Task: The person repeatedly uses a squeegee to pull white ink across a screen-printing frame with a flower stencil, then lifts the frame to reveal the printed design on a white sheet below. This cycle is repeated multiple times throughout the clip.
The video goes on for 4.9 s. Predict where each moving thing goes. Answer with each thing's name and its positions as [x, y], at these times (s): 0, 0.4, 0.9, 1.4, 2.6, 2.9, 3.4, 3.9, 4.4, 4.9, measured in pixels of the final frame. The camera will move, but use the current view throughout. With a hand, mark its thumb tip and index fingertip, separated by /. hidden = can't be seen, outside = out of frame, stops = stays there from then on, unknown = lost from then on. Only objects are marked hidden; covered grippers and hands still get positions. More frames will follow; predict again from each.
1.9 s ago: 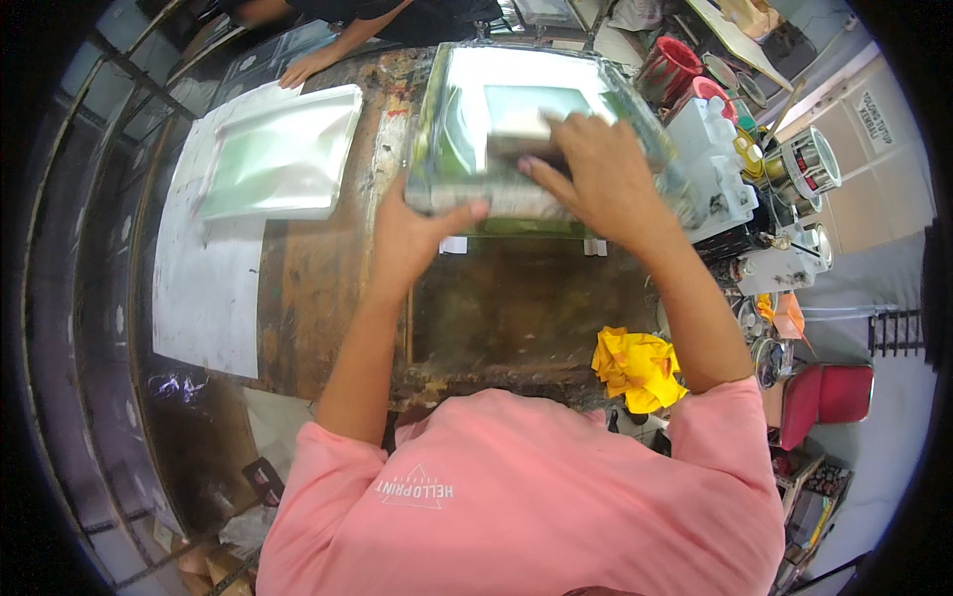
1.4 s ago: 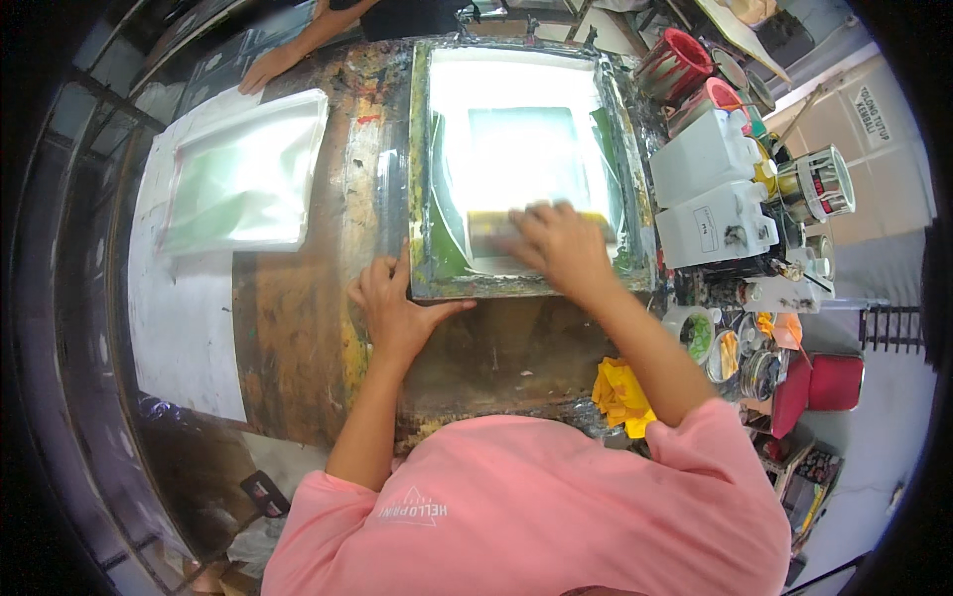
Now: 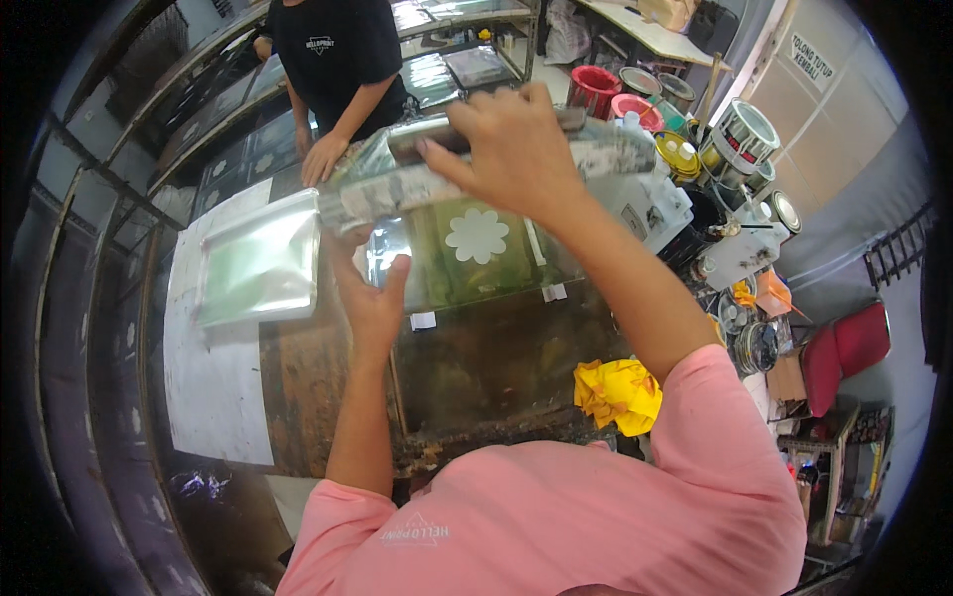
screen-printing frame: [469, 167] [449, 108] [429, 111] [441, 120] [439, 108] [454, 105] [450, 108] [465, 196] [478, 218] [477, 218]
wooden squeegee: [476, 137] [421, 67] [405, 67] [431, 81] hidden hidden hidden [479, 211] [504, 291] [462, 155]
clear plastic sheet: [476, 241] [480, 234] [371, 231] [304, 209] hidden hidden hidden hidden hidden hidden
clear plastic sheet: hidden hidden hidden hidden [463, 229] [475, 243] [474, 245] [471, 290] stops
left hand: [412, 256]/[357, 226] [459, 311]/[405, 279] [293, 271]/[272, 249] [286, 290]/[263, 275] [551, 307]/[508, 250] [555, 319]/[519, 263] [557, 320]/[528, 276] [432, 276]/[384, 237] [458, 343]/[402, 304] [457, 342]/[394, 297]
right hand: [433, 153]/[466, 132] [408, 66]/[451, 68] [403, 66]/[444, 74] [409, 86]/[450, 76] [409, 69]/[461, 71] [406, 45]/[457, 44] [408, 51]/[463, 50] [458, 223]/[478, 175] [493, 313]/[490, 289] [449, 169]/[460, 159]

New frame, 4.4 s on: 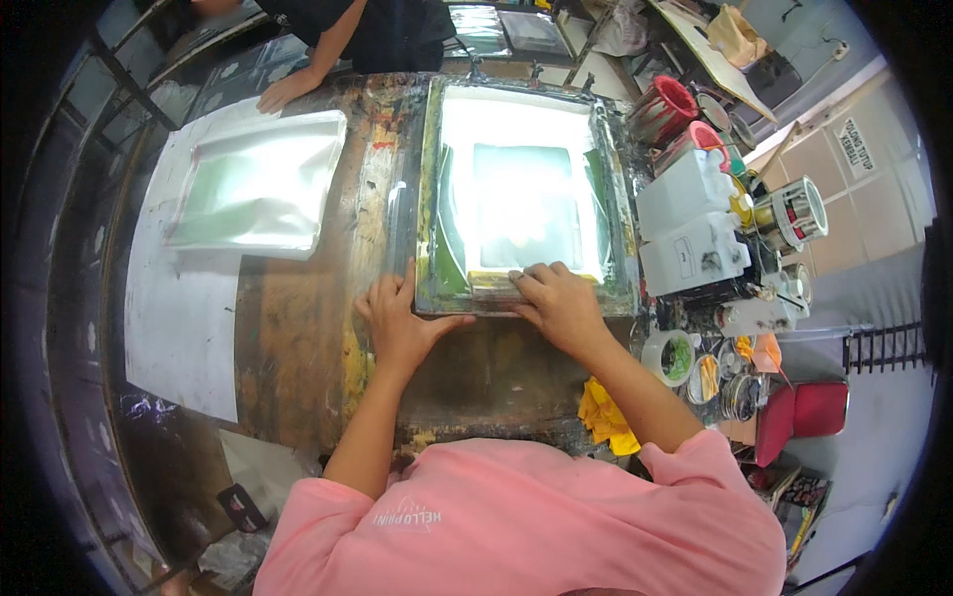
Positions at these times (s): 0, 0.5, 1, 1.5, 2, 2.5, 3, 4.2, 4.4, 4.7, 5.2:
screen-printing frame: [524, 197] [525, 196] [528, 195] [542, 147] [559, 78] [562, 83] [550, 65] [538, 75] [532, 86] [527, 94] [544, 91]
wooden squeegee: [532, 282] [517, 121] [536, 272] [570, 120] [584, 26] [581, 37] [582, 19] hidden hidden hidden hidden
clear plastic sheet: [515, 282] [515, 282] [515, 282] [515, 282] [516, 217] [397, 150] [351, 132] hidden hidden hidden hidden
left hand: [468, 324]/[414, 266] [470, 324]/[410, 260] [468, 309]/[408, 254] [477, 240]/[387, 171] [489, 264]/[440, 216] [302, 178]/[281, 156] [296, 228]/[284, 205] [598, 310]/[566, 237] [597, 323]/[569, 249] [583, 331]/[555, 263] [573, 303]/[543, 245]
right hand: [515, 302]/[517, 276] [501, 132]/[512, 124] [516, 281]/[535, 263] [550, 126]/[587, 118] [566, 28]/[601, 27] [566, 33]/[602, 37] [569, 20]/[599, 21] [562, 10]/[597, 29] [561, 6]/[596, 24] outside/[597, 9] [560, 9]/[604, 24]

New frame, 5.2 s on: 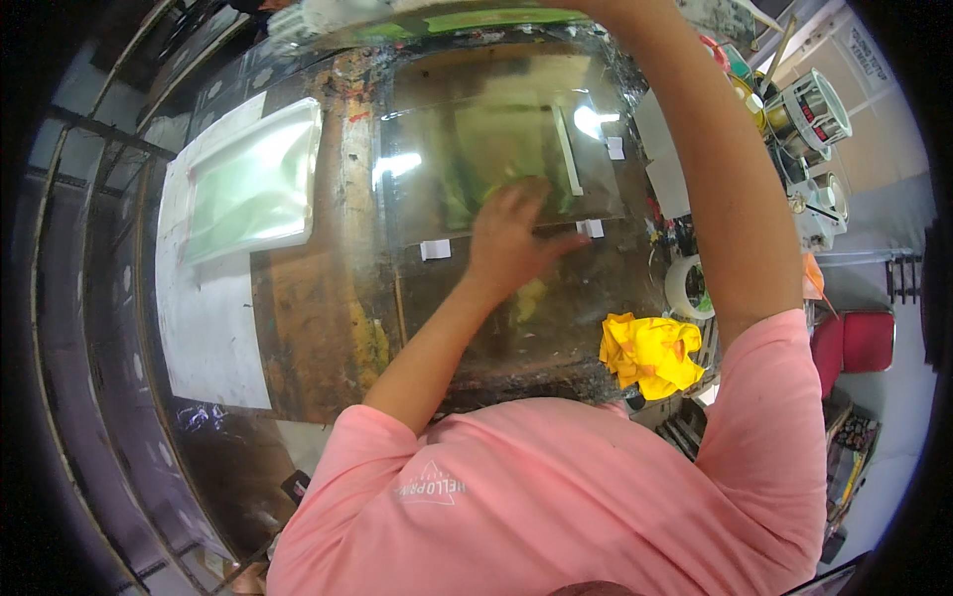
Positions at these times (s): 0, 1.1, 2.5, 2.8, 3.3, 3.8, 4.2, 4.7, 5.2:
screen-printing frame: [462, 18] [504, 139] [458, 29] [455, 3] [453, 13] [441, 2] outside outside [477, 11]
wooden squeegee: hidden [501, 111] outside outside outside outside outside hidden hidden
clear plastic sheet: [499, 167] hidden [497, 157] [498, 150] [343, 123] [289, 96] [289, 96] hidden hidden
clear plastic sheet: hidden hidden hidden hidden hidden hidden hidden [485, 135] [494, 166]
left hand: [577, 237]/[536, 179] [470, 280]/[406, 217] [474, 256]/[395, 210] [453, 184]/[403, 162] [252, 169]/[234, 161] [295, 222]/[276, 201] [296, 175]/[293, 172] [563, 256]/[515, 180] [593, 276]/[553, 203]
right hand: outside [487, 129]/[500, 113] outside outside outside outside outside outside outside

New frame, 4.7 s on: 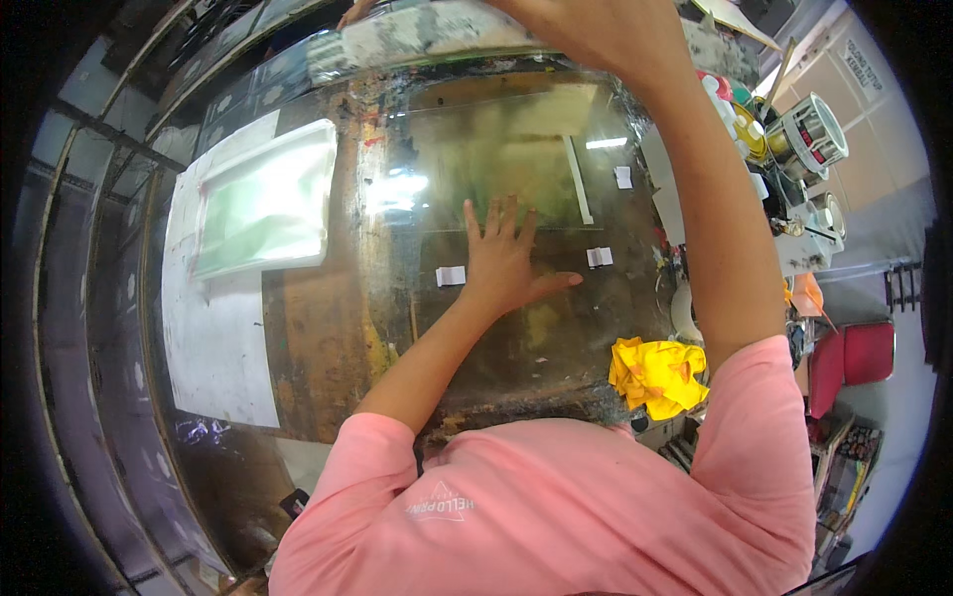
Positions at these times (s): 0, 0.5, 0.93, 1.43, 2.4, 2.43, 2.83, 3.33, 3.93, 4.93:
screen-printing frame: [476, 33] [505, 46] [495, 50] [519, 77] [524, 177] [524, 177] [521, 168] [533, 135] [499, 20] [487, 26]
wooden squeegee: hidden hidden hidden hidden [508, 114] [508, 110] [526, 168] [552, 132] outside outside
clear plastic sheet: [499, 164] [508, 194] [512, 195] [515, 195] [515, 195] [515, 195] [515, 195] [515, 195] [517, 176] [312, 102]
left hand: [573, 283]/[527, 208] [602, 302]/[563, 231] [606, 303]/[571, 232] [475, 182]/[420, 150] [480, 312]/[423, 257] [481, 313]/[423, 258] [478, 302]/[416, 248] [446, 208]/[367, 174] [478, 210]/[430, 177] [304, 239]/[293, 220]
right hand: outside outside outside [484, 37]/[526, 4] [492, 125]/[506, 113] [491, 115]/[507, 106] [508, 184]/[518, 164] [517, 143]/[545, 119] outside outside

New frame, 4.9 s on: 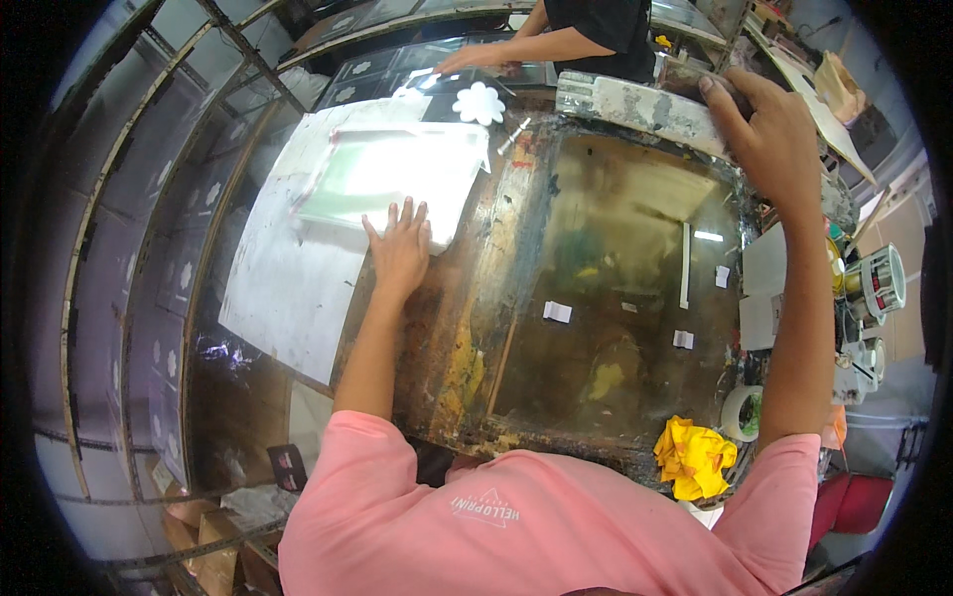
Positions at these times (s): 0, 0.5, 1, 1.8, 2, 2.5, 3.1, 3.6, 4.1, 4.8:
screen-printing frame: [677, 116] [694, 129] [685, 136] [680, 152] [676, 218] [648, 243] [643, 240] [652, 239] [693, 161] [685, 121]
wooden squeegee: [707, 85] hidden hidden hidden [687, 203] [640, 322] [645, 175] [645, 308] [710, 123] [705, 82]
clear plastic sheet: hidden [536, 208] [628, 252] [637, 264] [637, 264] [637, 264] [637, 264] [637, 264] [637, 264] [589, 216]
left hand: [425, 225]/[418, 203] [574, 278]/[552, 241] [667, 377]/[665, 296] [650, 289]/[623, 231] [579, 242]/[548, 183] [567, 342]/[534, 281] [569, 347]/[530, 274] [576, 326]/[534, 266] [586, 313]/[543, 244] [489, 212]/[472, 182]
right hand: [707, 89]/[726, 99] [701, 89]/[727, 109] [709, 92]/[718, 100] [698, 88]/[719, 97] [668, 199]/[694, 184] [617, 333]/[630, 309] [626, 174]/[637, 166] [626, 317]/[648, 300] [683, 111]/[714, 113] [687, 82]/[720, 88]

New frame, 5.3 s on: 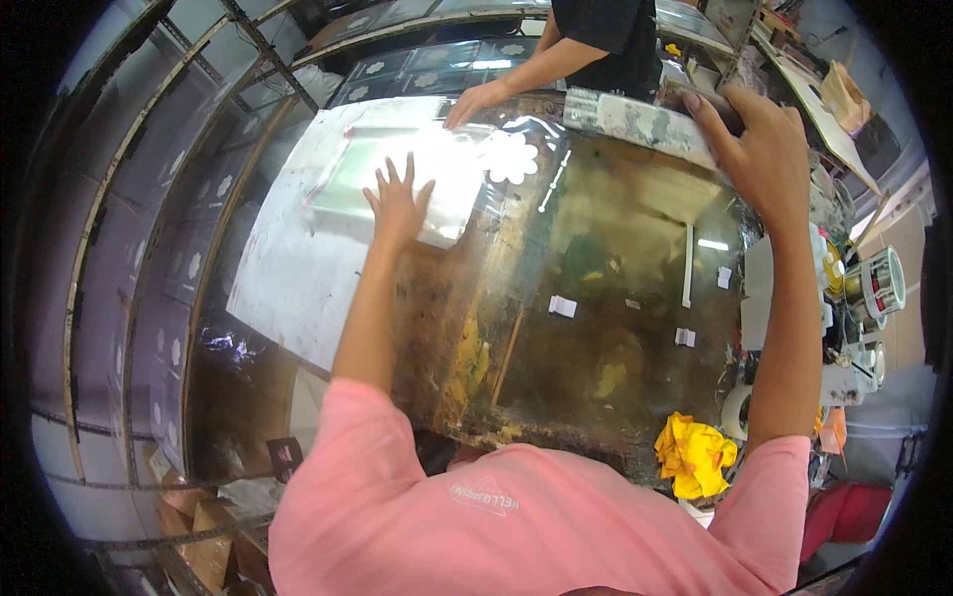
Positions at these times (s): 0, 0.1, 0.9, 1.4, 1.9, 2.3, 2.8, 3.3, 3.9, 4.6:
screen-printing frame: [677, 134] [675, 130] [696, 138] [686, 137] [680, 140] [689, 195] [650, 241] [650, 239] [652, 240] [694, 152]
wooden squeegee: [707, 104] [709, 104] hidden hidden hidden hidden [638, 321] [651, 181] [648, 304] [701, 108]
clear plastic sheet: hidden hidden [593, 220] [629, 255] [634, 255] [643, 258] stops
left hand: [434, 188]/[407, 159] [440, 215]/[424, 184] [622, 316]/[603, 253] [677, 369]/[669, 292] [675, 372]/[674, 297] [602, 223]/[570, 182] [573, 338]/[542, 282] [574, 339]/[541, 265] [572, 330]/[539, 266] [578, 322]/[540, 265]
right hand: [690, 102]/[726, 109] [692, 98]/[728, 105] [684, 90]/[714, 108] [686, 64]/[722, 83] [687, 62]/[724, 76] [675, 146]/[715, 123] [619, 333]/[633, 313] [637, 183]/[647, 174] [631, 309]/[652, 294] [694, 110]/[722, 132]

